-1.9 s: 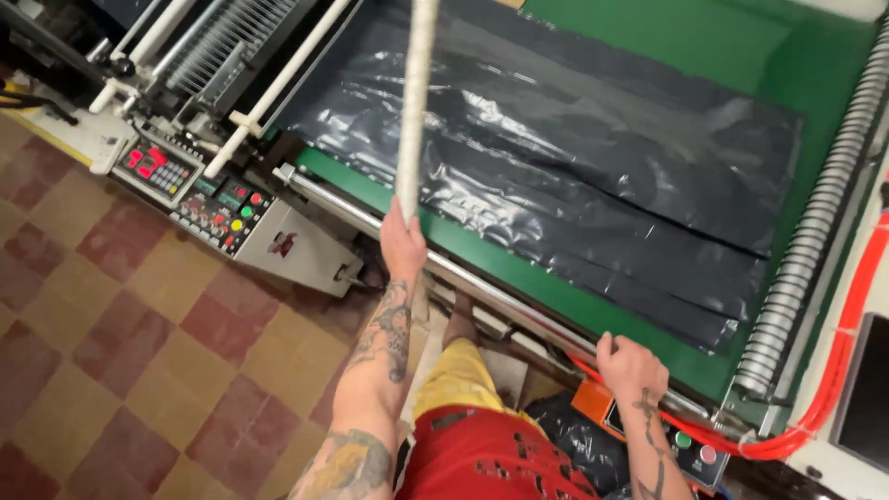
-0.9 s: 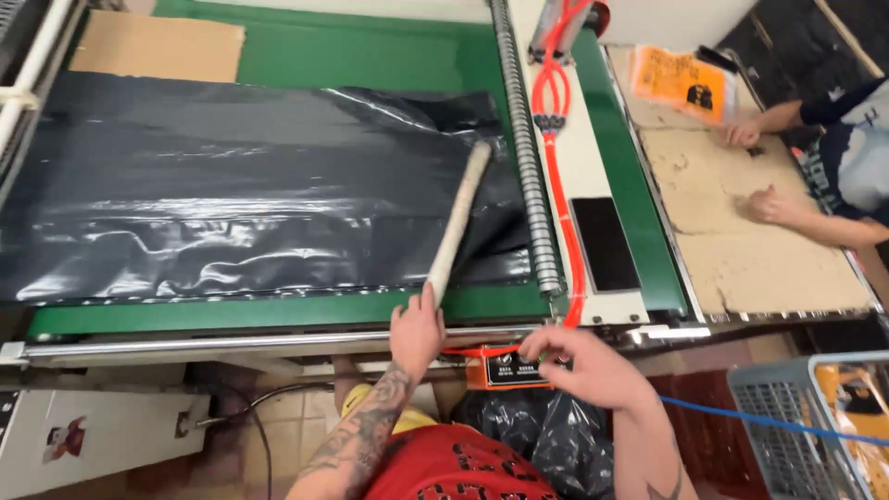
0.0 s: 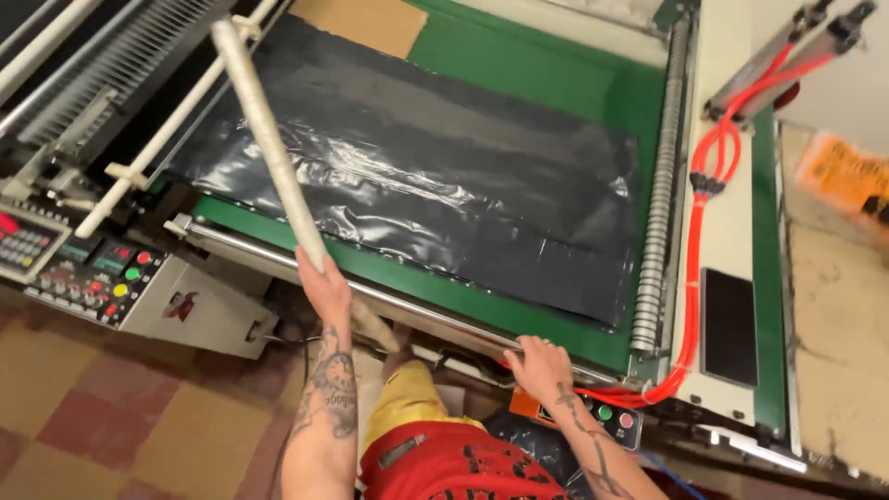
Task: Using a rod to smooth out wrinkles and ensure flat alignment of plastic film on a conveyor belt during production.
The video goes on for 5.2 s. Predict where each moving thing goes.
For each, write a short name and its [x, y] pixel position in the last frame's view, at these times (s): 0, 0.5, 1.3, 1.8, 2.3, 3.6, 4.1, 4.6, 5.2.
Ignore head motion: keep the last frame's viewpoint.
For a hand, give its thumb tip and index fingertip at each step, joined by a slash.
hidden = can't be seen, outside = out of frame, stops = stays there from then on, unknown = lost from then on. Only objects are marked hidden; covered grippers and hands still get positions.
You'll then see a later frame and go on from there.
long white rod: [289, 192] [451, 210] [420, 211] [257, 169] [270, 194] hidden hidden [414, 279] [451, 209]
black plastic film sheets: [417, 181] [396, 154] [406, 179] stops
black plastic film sheets: hidden hidden hidden hidden hidden hidden hidden [441, 178] [372, 154]
left hand: [329, 256]/[302, 246] [439, 288]/[427, 262] [394, 285]/[386, 260] [299, 257]/[272, 242] [290, 250]/[265, 239] unknown
right hand: [508, 352]/[521, 343] [515, 372]/[523, 346] outside/[602, 420] [503, 381]/[516, 343] [641, 463]/[678, 418] [497, 366]/[502, 351] outside outside [517, 267]/[527, 265]

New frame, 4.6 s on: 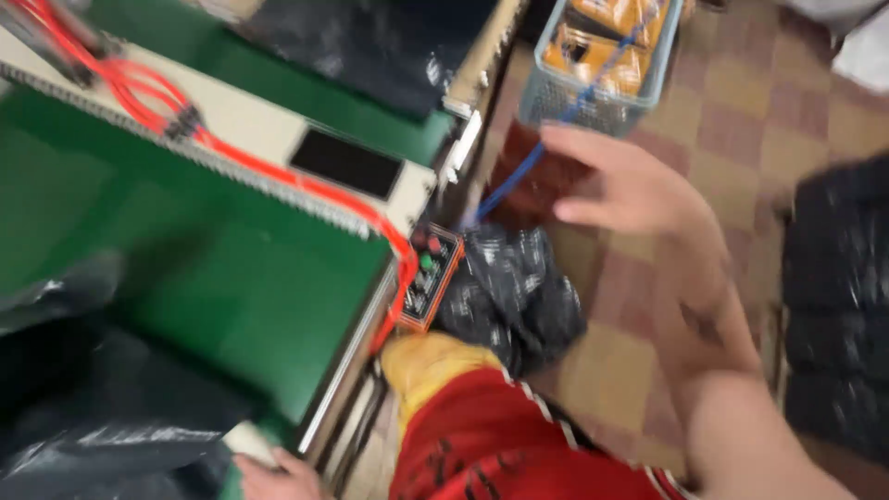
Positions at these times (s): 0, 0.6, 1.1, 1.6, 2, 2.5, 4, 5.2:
long white rod: [250, 444] [156, 396] [102, 487] [106, 488] outside [212, 436] outside outside
black plastic film sheets: [104, 403] outside [70, 486] [76, 454] [63, 439] [90, 412] [176, 439] [176, 439]
left hand: [271, 451]/[235, 459] [257, 473]/[219, 476] outside outside outside [253, 452]/[209, 462] outside outside
right hand: [570, 184]/[566, 124] [257, 316]/[258, 302] [169, 199]/[164, 177] unknown

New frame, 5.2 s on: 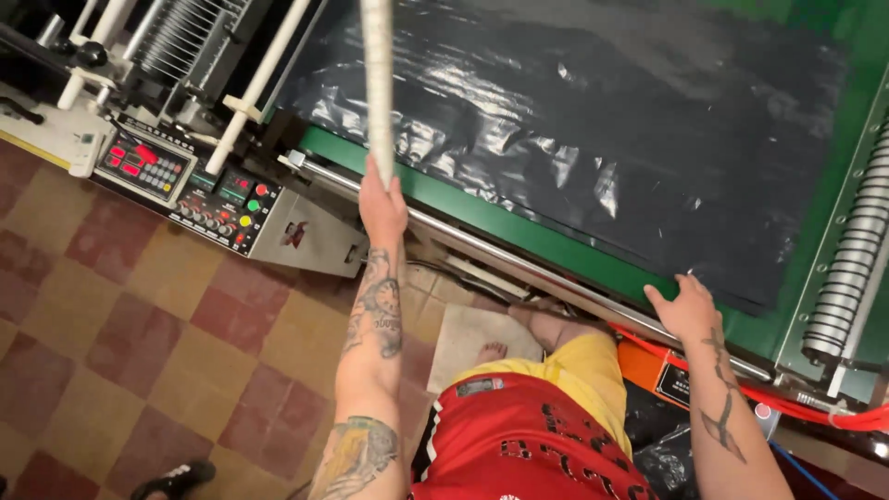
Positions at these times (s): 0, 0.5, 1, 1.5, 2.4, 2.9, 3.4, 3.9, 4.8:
long white rod: [379, 97] [408, 108] [707, 222] [441, 101] [558, 130] [666, 191] [467, 106] [381, 111] [532, 127]
black plastic film sheets: [556, 118] [545, 109] [544, 102] [545, 118] [547, 100] [544, 96] [551, 98] [547, 109] [588, 135]
left hand: [396, 179]/[372, 158] [419, 188]/[397, 167] [629, 285]/[636, 251] [428, 190]/[411, 167] [530, 218]/[518, 188] [599, 263]/[600, 230] [447, 207]/[432, 181] [399, 185]/[376, 163] [500, 225]/[492, 195]
right hand: [645, 284]/[678, 276] [646, 286]/[669, 280] [650, 289]/[673, 282] [653, 304]/[664, 322] [651, 304]/[660, 322] [644, 306]/[653, 322] [659, 255]/[688, 250] [653, 315]/[660, 336] [684, 315]/[686, 333]

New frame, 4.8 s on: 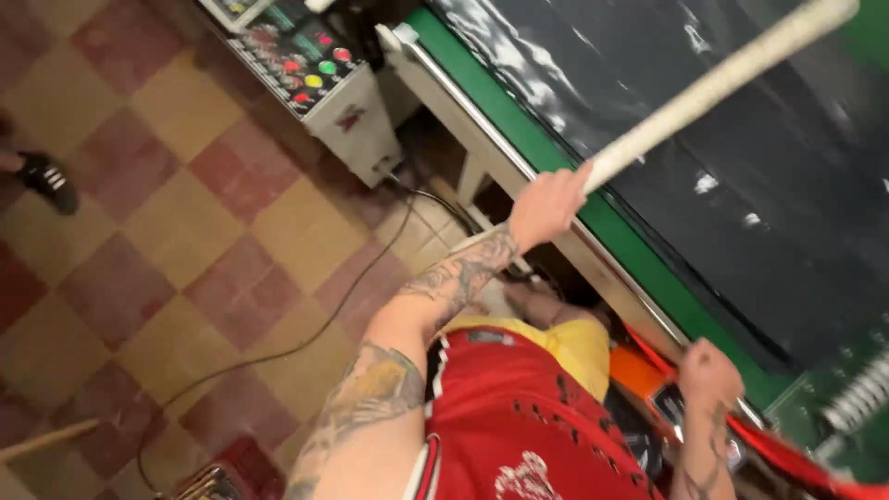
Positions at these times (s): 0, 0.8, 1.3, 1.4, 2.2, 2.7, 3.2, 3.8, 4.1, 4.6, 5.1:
long white rod: [667, 122] [529, 18] [783, 281] [810, 292] [472, 20] [636, 103] [777, 258] [811, 215] [589, 68] [737, 194] [647, 136]
black plastic film sheets: [722, 153] [675, 97] [670, 96] [681, 81] [673, 119] [686, 79] [605, 78] [641, 83] [689, 114] [638, 88] [603, 107]
left hand: [584, 208]/[591, 174] [510, 125]/[495, 93] [698, 330]/[713, 299] [699, 333]/[718, 302] [475, 102]/[455, 73] [574, 192]/[572, 157] [694, 316]/[710, 280] [702, 257]/[719, 221] [537, 168]/[528, 136] [651, 270]/[657, 237] [572, 213]/[574, 183]
right hand: [712, 356]/[702, 372] [698, 342]/[690, 356] [693, 353]/[690, 370] [690, 355]/[689, 367] [695, 343]/[688, 367] [701, 339]/[694, 361] [682, 350]/[692, 355] [700, 294]/[726, 299] [701, 358]/[695, 377] [703, 355]/[695, 377] [805, 317]/[832, 332]

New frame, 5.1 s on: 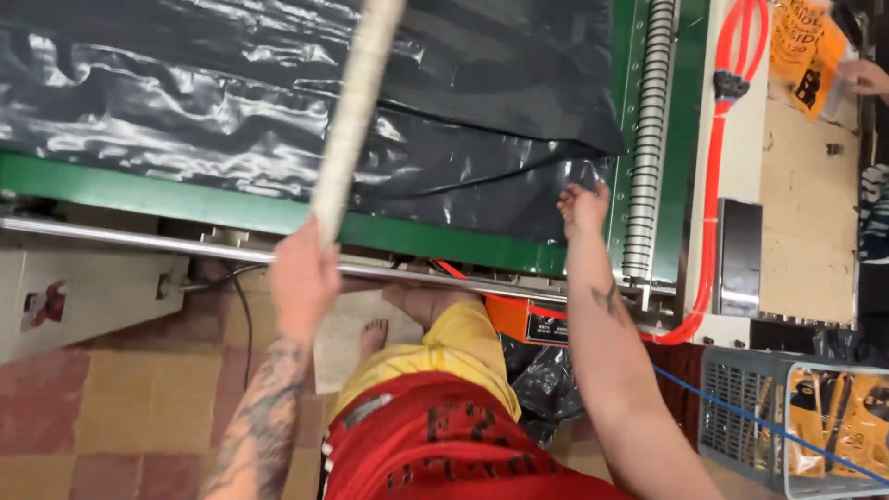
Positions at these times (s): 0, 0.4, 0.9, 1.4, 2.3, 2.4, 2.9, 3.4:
long white rod: [347, 132] [248, 129] [131, 114] [554, 196] [72, 177] [61, 181] [84, 120] [112, 151]
black plastic film sheets: [306, 104] [308, 107] [310, 85] [398, 69] [355, 185] stops
left hand: [337, 245]/[317, 216] [280, 233]/[245, 209] [244, 223]/[197, 211] [495, 274]/[498, 237] [146, 215]/[80, 205] [127, 208]/[60, 206] [173, 210]/[111, 201] [178, 221]/[133, 209]
right hand: [573, 182]/[596, 178] [603, 131]/[610, 137] [509, 220]/[519, 200] [515, 267]/[526, 281] [520, 251]/[533, 251] [518, 264]/[530, 292] [511, 271]/[523, 291] [522, 274]/[529, 301]

